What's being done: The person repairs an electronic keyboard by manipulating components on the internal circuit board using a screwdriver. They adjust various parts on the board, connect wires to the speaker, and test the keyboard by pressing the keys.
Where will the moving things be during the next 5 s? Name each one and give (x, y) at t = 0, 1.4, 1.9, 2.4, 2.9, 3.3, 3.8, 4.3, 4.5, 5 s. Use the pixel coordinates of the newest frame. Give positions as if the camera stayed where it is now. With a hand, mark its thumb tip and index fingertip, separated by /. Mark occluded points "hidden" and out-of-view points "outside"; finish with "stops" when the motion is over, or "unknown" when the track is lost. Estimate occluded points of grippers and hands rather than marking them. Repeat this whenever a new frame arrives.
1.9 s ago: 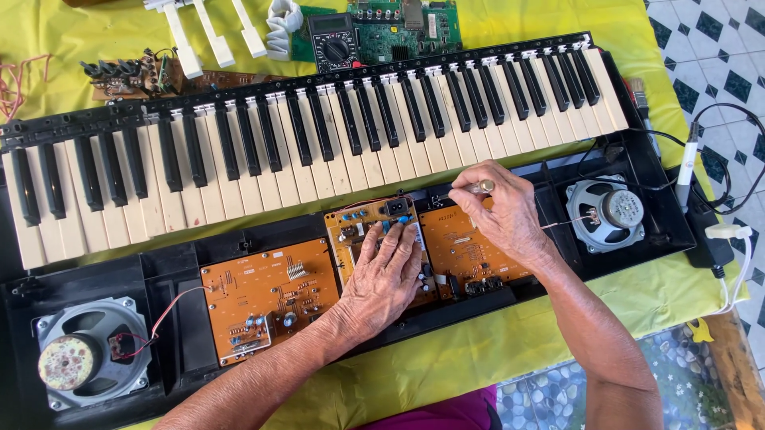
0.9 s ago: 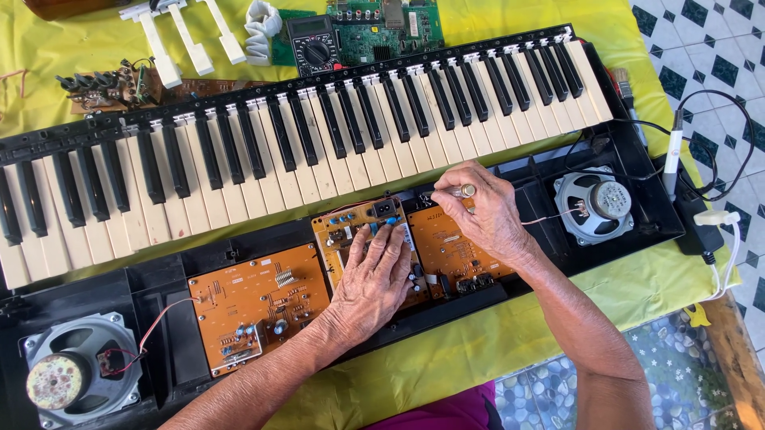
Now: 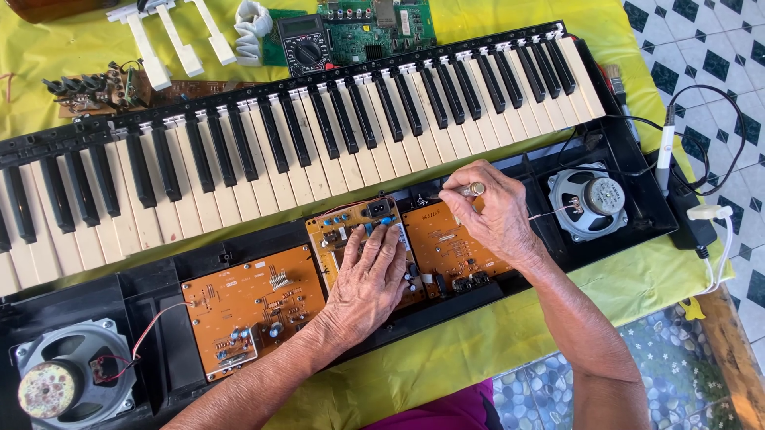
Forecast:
clear-handled tester screwdriver with brass cap: (469, 190) (459, 200) (462, 194) (451, 201) (449, 198) stops
right hand: (442, 187)/(447, 186) (432, 196)/(435, 194) (437, 189)/(441, 186) (425, 199)/(428, 197) (422, 197)/(428, 195) (421, 192)/(426, 192) (421, 198)/(425, 197) stops

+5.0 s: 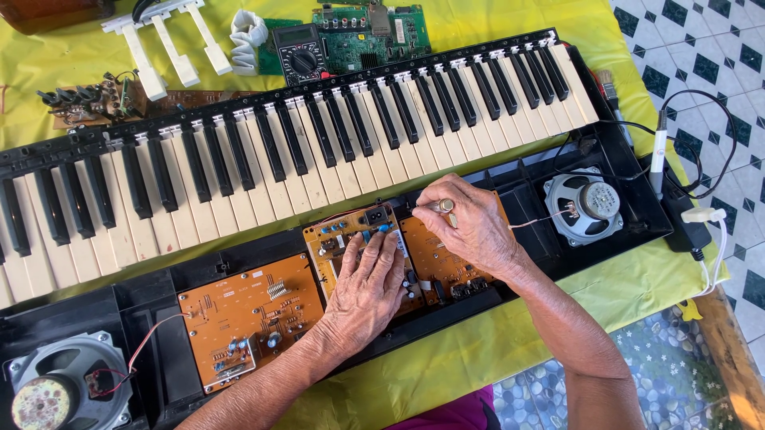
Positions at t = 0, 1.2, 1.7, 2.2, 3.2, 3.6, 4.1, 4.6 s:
clear-handled tester screwdriver with brass cap: (440, 207) (448, 197) (441, 196) (409, 213) (400, 212) (403, 207) stops
right hand: (415, 206)/(419, 204) (421, 195)/(425, 193) (444, 192)/(435, 189) (413, 212)/(414, 205) (409, 210)/(411, 204) (413, 215)/(414, 198) (413, 212)/(411, 201) (406, 205)/(413, 196)

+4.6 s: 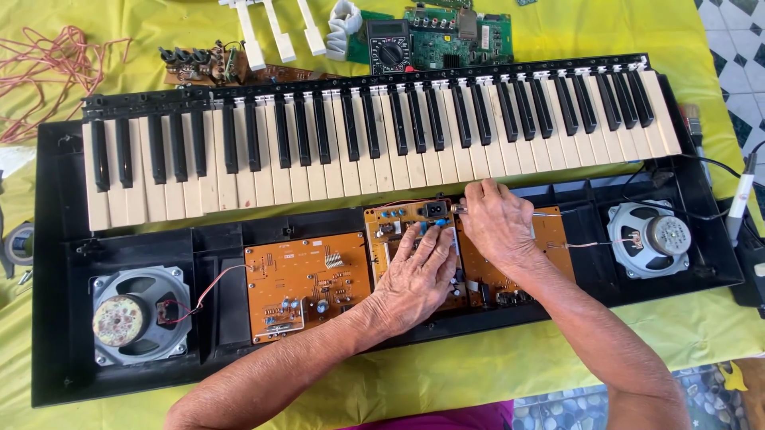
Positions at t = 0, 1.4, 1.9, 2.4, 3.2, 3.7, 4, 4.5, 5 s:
clear-handled tester screwdriver with brass cap: (459, 208) (570, 193) (556, 170) (459, 200) (446, 218) (451, 216) (448, 219) (443, 224) (446, 231)
left hand: (449, 283)/(452, 252) (461, 288)/(457, 255) (419, 222)/(422, 205) (401, 215)/(407, 197) (421, 225)/(424, 212) (408, 220)/(408, 217) (397, 214)/(394, 211) (401, 211)/(398, 209) (414, 243)/(415, 235)
right hand: (463, 208)/(473, 200) (533, 180)/(537, 179) (517, 160)/(509, 162) (496, 157)/(449, 180) (448, 199)/(439, 207) (424, 220)/(428, 223) (426, 222)/(429, 226) (421, 227)/(427, 231) (423, 234)/(427, 237)

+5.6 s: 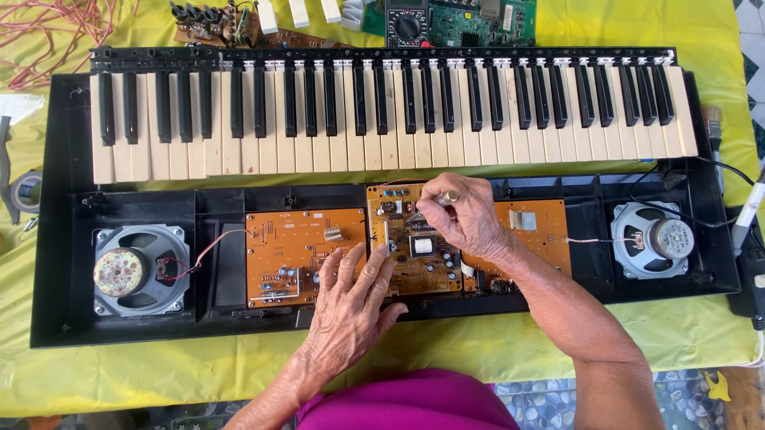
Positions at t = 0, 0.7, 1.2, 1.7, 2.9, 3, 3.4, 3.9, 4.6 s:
clear-handled tester screwdriver with brass cap: (442, 199) (452, 226) (446, 239) (416, 241) stops
left hand: (405, 304)/(390, 259) (406, 303)/(388, 264) (401, 298)/(385, 271) (389, 296)/(377, 278) (391, 294)/(374, 275) stops
right hand: (422, 201)/(429, 202) (415, 225)/(438, 227) (423, 254)/(419, 241) (395, 251)/(389, 238) (396, 245)/(394, 236) stops

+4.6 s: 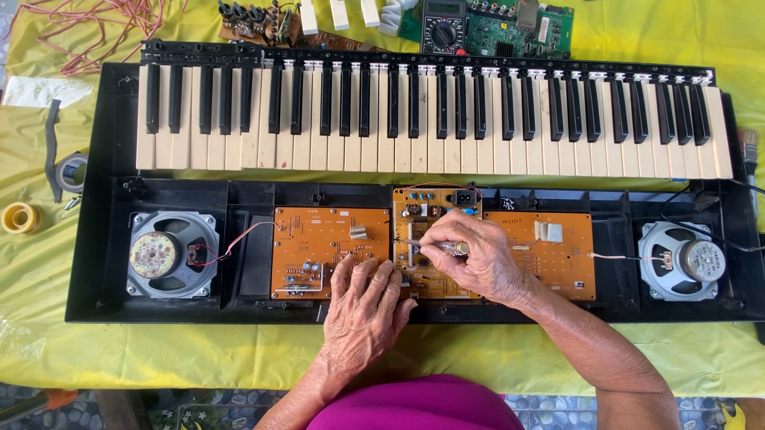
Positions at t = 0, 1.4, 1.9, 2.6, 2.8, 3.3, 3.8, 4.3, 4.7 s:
clear-handled tester screwdriver with brass cap: (443, 247) (436, 260) (438, 268) (453, 221) (446, 217) (432, 224) (408, 245) (410, 245) (408, 253)
left hand: (414, 296)/(397, 274) (410, 297)/(391, 276) (408, 297)/(392, 279) (412, 295)/(397, 274) (412, 297)/(399, 275) (343, 290)/(336, 266) (343, 283)/(341, 268) (333, 284)/(309, 261) (340, 287)/(335, 271)
right hand: (422, 246)/(425, 244) (416, 261)/(418, 259) (408, 264)/(428, 267) (429, 237)/(432, 225) (425, 232)/(427, 213) (419, 235)/(424, 230) (394, 257)/(400, 241) (395, 256)/(401, 243) (394, 264)/(401, 251)

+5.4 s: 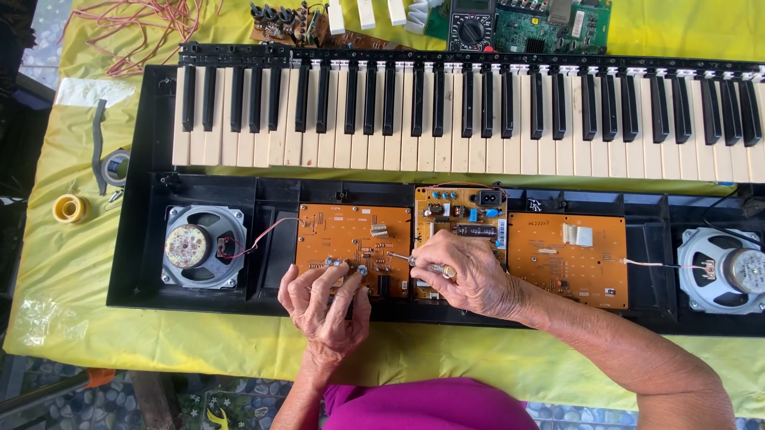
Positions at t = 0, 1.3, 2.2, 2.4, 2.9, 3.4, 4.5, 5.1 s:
clear-handled tester screwdriver with brass cap: (428, 265) (403, 252) (385, 263) (391, 258) (387, 255) (384, 267) (386, 269) (395, 258)
left hand: (362, 285)/(362, 276) (360, 288)/(360, 280) (385, 270)/(377, 254) (388, 259)/(383, 255) (389, 251)/(377, 258) (393, 262)/(381, 257) (399, 259)/(382, 261) (399, 262)/(395, 245)
right hand: (412, 273)/(421, 263) (386, 257)/(393, 254) (377, 271)/(369, 269) (380, 268)/(378, 263) (373, 274)/(376, 247) (372, 272)/(373, 265) (377, 278)/(372, 269) (383, 268)/(388, 252)

